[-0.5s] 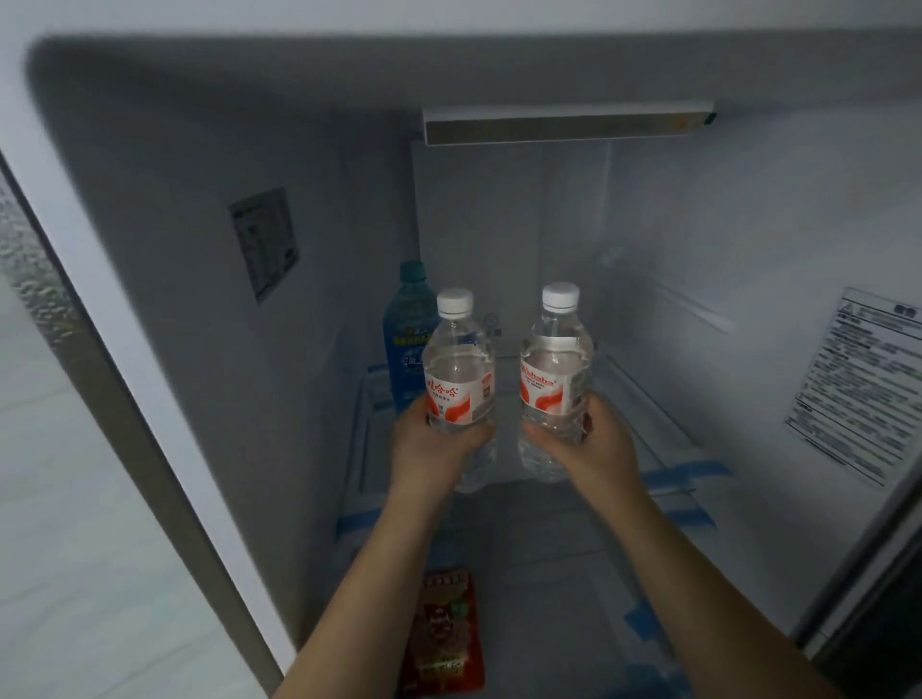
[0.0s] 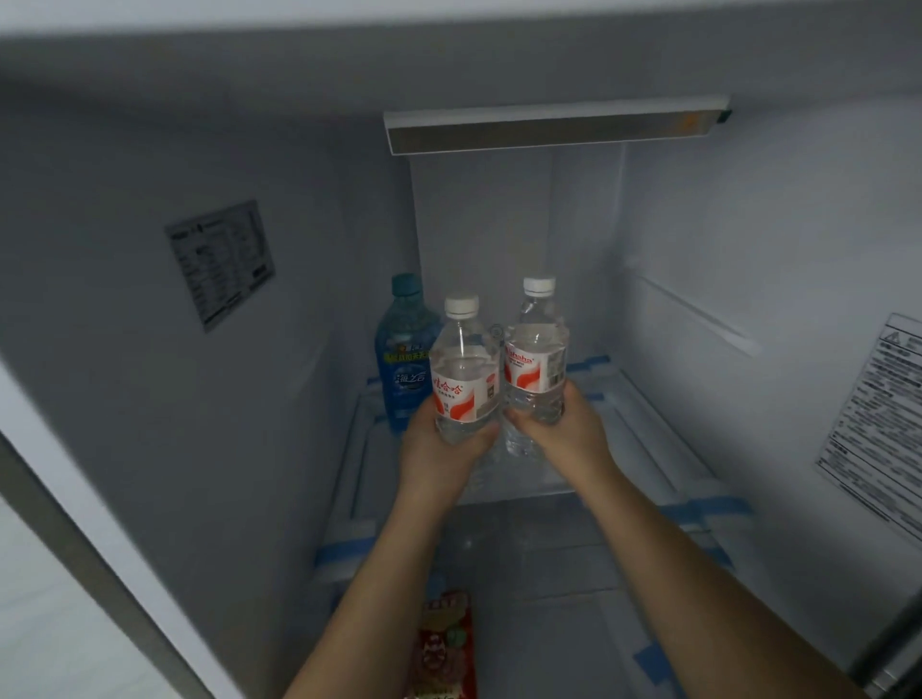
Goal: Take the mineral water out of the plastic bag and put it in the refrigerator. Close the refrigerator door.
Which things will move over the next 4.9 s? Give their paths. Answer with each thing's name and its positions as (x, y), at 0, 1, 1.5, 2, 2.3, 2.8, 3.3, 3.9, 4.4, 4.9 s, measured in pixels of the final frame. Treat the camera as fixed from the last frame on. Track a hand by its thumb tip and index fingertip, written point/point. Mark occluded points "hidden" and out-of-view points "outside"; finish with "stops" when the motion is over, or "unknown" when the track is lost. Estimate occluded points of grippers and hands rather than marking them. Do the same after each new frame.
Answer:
left hand: (501, 422)/(475, 392) (507, 414)/(488, 395) (480, 488)/(439, 417) (549, 596)/(537, 505) outside/(617, 640) outside outside outside outside outside
right hand: (501, 403)/(523, 374) (494, 417)/(517, 396) (549, 459)/(578, 421) (623, 584)/(650, 522) outside/(741, 679) outside unknown

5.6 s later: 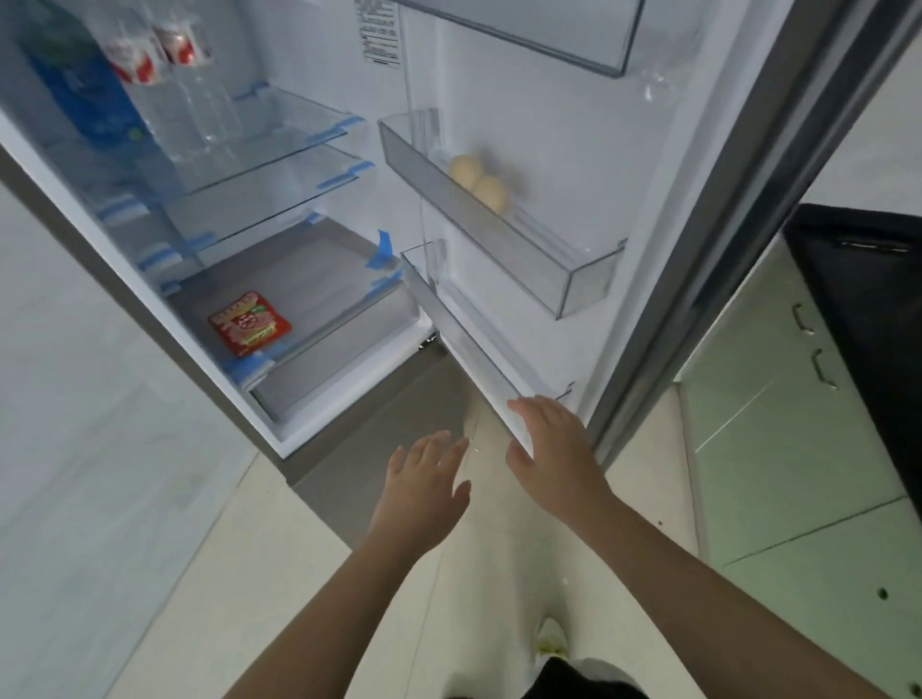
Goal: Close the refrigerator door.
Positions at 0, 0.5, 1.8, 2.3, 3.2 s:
dark gray refrigerator door: (598, 216) (527, 244) (310, 192) (291, 166) (260, 168)
left hand: (468, 475)/(464, 430) (527, 485)/(521, 467) (320, 416)/(272, 345) (236, 380)/(202, 315) (219, 356)/(177, 288)
right hand: (515, 442)/(510, 406) (590, 452)/(582, 442) (310, 376)/(288, 307) (277, 336)/(247, 276) (272, 316)/(225, 257)

